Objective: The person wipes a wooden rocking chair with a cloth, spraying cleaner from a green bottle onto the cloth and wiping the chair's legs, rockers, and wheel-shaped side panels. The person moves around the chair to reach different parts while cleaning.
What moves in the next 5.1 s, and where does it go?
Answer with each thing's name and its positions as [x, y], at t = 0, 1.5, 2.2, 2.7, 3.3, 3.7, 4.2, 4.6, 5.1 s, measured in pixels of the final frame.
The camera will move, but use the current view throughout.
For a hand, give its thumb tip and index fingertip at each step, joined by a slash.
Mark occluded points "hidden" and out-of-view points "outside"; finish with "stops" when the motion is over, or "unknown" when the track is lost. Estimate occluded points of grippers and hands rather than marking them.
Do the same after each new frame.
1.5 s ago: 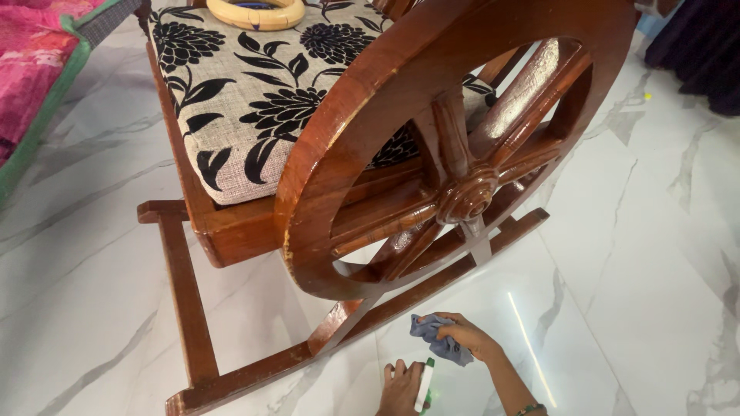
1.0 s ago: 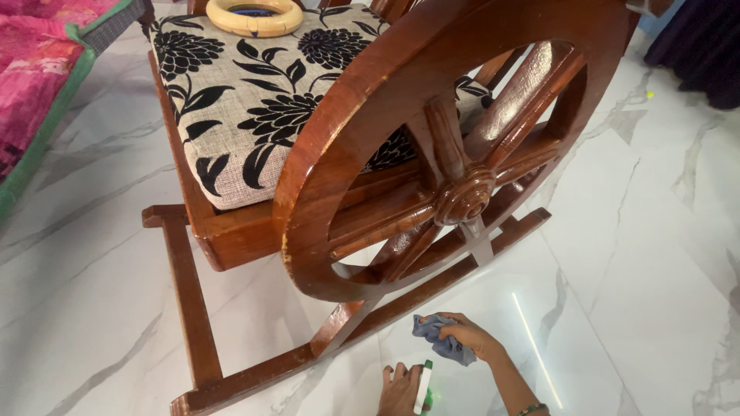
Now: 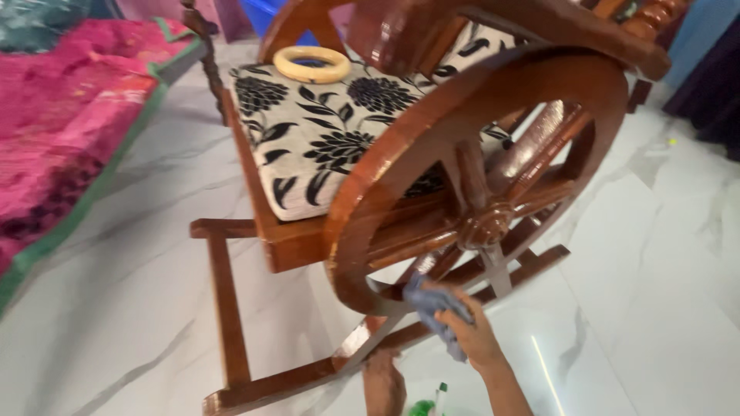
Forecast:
blue-grey cloth: [435, 310] [427, 205] [402, 231] [428, 200] [428, 222] [462, 241] [483, 239] [519, 228] [489, 270]
left hand: [391, 362]/[397, 351] [295, 243]/[271, 224] [290, 243]/[269, 225] [289, 245]/[268, 227] [288, 244]/[267, 227] [290, 248]/[270, 231] [290, 247]/[269, 229] [292, 246]/[270, 223] [296, 250]/[270, 227]
right hand: [437, 316]/[431, 293] [437, 239]/[416, 213] [409, 241]/[391, 226] [438, 236]/[418, 211] [420, 257]/[408, 231] [465, 267]/[456, 236] [474, 267]/[462, 247] [514, 258]/[506, 239] [515, 246]/[504, 240]

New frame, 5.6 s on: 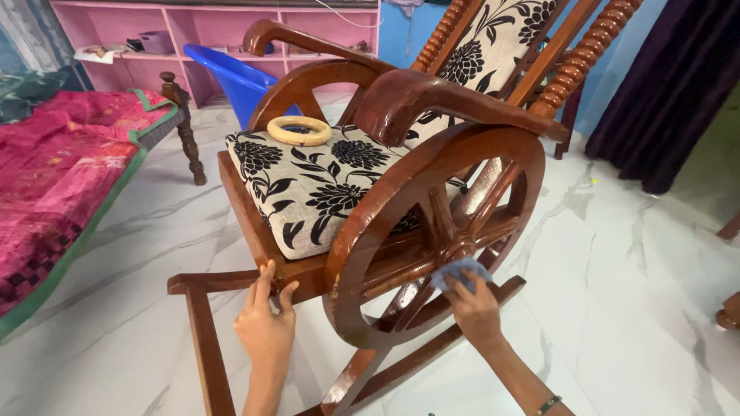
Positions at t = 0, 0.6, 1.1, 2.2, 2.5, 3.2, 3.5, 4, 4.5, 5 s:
blue-grey cloth: [460, 274] [465, 291] [470, 249] [474, 263] [459, 276] [455, 305] [462, 275] [453, 298] [457, 266] [410, 319]
left hand: [290, 284]/[271, 264] [293, 283]/[271, 263] [292, 284]/[271, 264] [291, 279]/[270, 260] [291, 283]/[271, 263] [289, 282]/[267, 261] [286, 282]/[265, 262] [288, 282]/[267, 263] [288, 284]/[267, 265] [364, 309]/[354, 281]
right hand: [451, 293]/[447, 287] [478, 266]/[475, 257] [465, 269]/[466, 250] [468, 275]/[474, 258] [458, 301]/[446, 287] [463, 284]/[470, 269] [462, 293]/[454, 276] [466, 284]/[470, 273] [456, 284]/[458, 269] [411, 345]/[401, 329]

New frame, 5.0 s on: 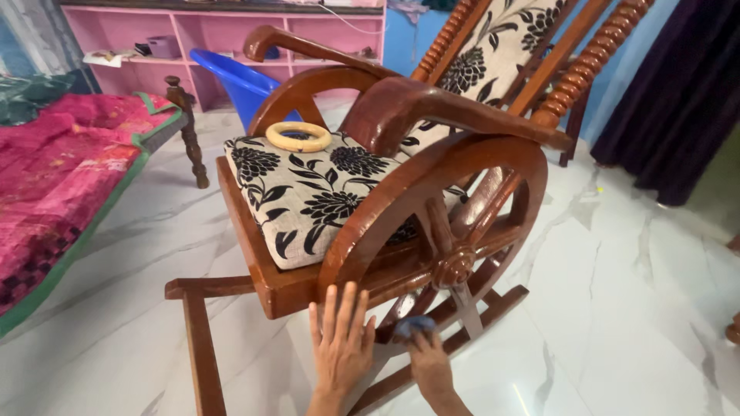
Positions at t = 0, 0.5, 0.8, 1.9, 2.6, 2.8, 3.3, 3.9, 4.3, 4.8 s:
blue-grey cloth: [415, 328] [409, 331] [431, 299] [407, 348] [421, 339] [427, 362] [467, 225] [483, 197] [509, 190] [464, 243]
left hand: [368, 320]/[357, 292] [354, 325]/[361, 290] [352, 334]/[360, 292] [355, 337]/[335, 298] [358, 337]/[341, 297] [363, 319]/[323, 287] [263, 253]/[268, 254] [298, 256]/[303, 259] [346, 265]/[334, 279] [367, 305]/[329, 280]
right hand: [417, 354]/[406, 339] [408, 351]/[402, 340] [427, 323]/[422, 310] [412, 356]/[420, 332] [423, 344]/[417, 321] [431, 339]/[436, 316] [411, 227]/[453, 198] [439, 223]/[481, 189] [475, 220]/[506, 188] [424, 268]/[424, 237]

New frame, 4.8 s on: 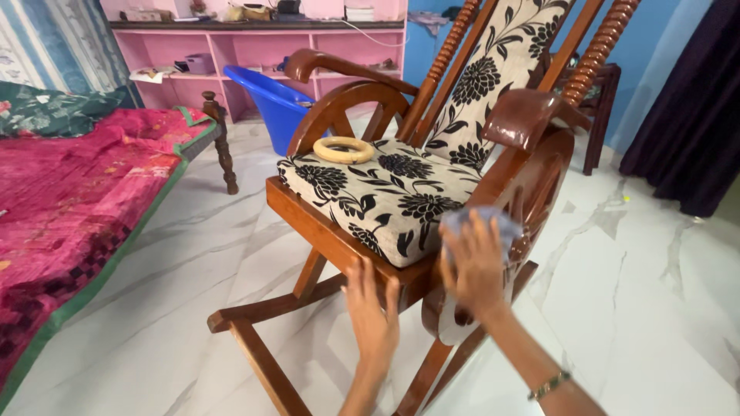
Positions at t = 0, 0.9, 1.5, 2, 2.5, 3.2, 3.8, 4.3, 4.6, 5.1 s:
blue-grey cloth: [481, 229] [491, 209] [539, 137] [536, 167] [458, 295] [438, 300] [463, 347] outside [456, 409] [454, 410]
left hand: [394, 282]/[362, 260] [401, 301]/[390, 277] [402, 300]/[389, 279] [402, 300]/[389, 277] [401, 300]/[389, 277] [398, 307]/[389, 276] outside/[413, 402] outside outside outside
right hand: [445, 251]/[445, 223] [461, 232]/[463, 208] [518, 145]/[517, 139] [526, 145]/[529, 131] [426, 313]/[416, 296] [426, 317]/[416, 303] [456, 367]/[444, 350] [455, 401]/[436, 388] [455, 404]/[437, 394] [452, 402]/[434, 394]

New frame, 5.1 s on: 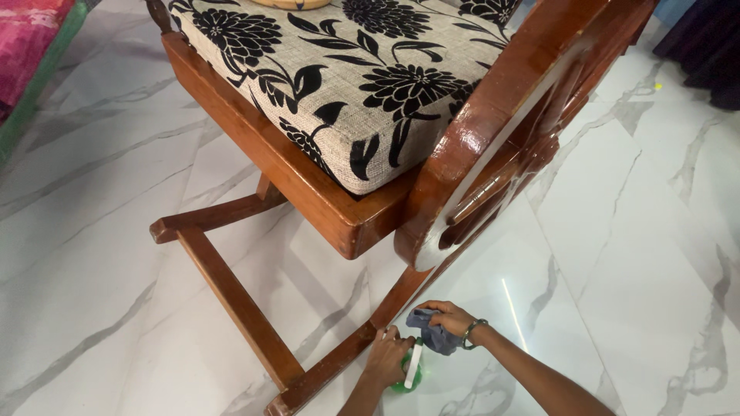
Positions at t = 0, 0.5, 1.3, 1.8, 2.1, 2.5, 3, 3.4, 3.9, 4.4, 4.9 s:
blue-grey cloth: [435, 330] [462, 320] [415, 326] [397, 294] [416, 259] [395, 288] [384, 304] [333, 375] [365, 342] [373, 334] [386, 335]
green spray bottle: [408, 371] [441, 368] [442, 359] stops
left hand: [404, 367]/[411, 344] [437, 365]/[447, 345] [389, 304]/[410, 325] [282, 328]/[251, 285] [276, 358]/[244, 300] [278, 348]/[239, 298] [273, 347]/[232, 294] [273, 343]/[235, 292] [270, 344]/[229, 297] [265, 347]/[224, 298] [282, 331]/[259, 310]
right hand: [433, 323]/[415, 313] [460, 313]/[445, 301] [415, 315]/[402, 301] [393, 321]/[381, 302] [418, 284]/[411, 263] [399, 310]/[387, 288] [377, 330]/[367, 310] [334, 389]/[322, 364] [370, 365]/[356, 331] [381, 352]/[366, 322] [382, 347]/[375, 326]

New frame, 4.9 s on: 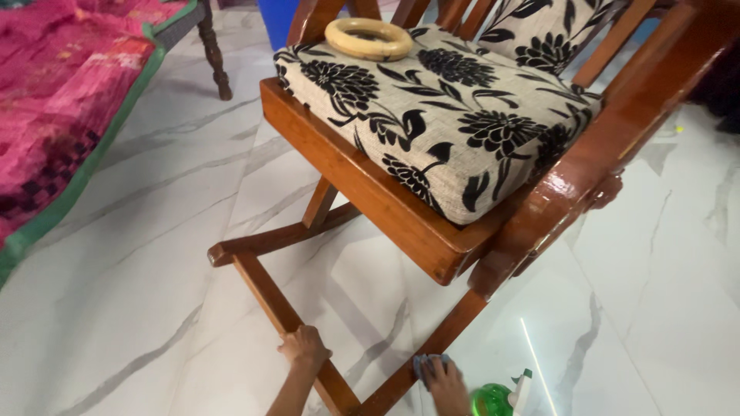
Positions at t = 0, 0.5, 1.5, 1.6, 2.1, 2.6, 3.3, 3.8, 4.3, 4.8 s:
blue-grey cloth: [429, 366] [463, 310] [551, 180] [627, 106] [523, 216] [596, 150] [571, 172] [694, 60] [580, 174] [510, 265]
left hand: [329, 355]/[307, 333] [402, 277]/[382, 247] [445, 214]/[438, 210] [441, 218]/[436, 215] [441, 230]/[434, 224] [444, 232]/[438, 223] [435, 240]/[430, 231] [446, 251]/[441, 239] [449, 250]/[441, 240] [453, 253]/[446, 240]
right hand: [426, 378]/[418, 355] [475, 320]/[462, 298] [541, 201]/[539, 166] [597, 145]/[622, 95] [503, 231]/[499, 212] [568, 168]/[577, 125] [541, 201]/[544, 152] [657, 75]/[668, 52] [556, 202]/[552, 167] [493, 281]/[492, 257]

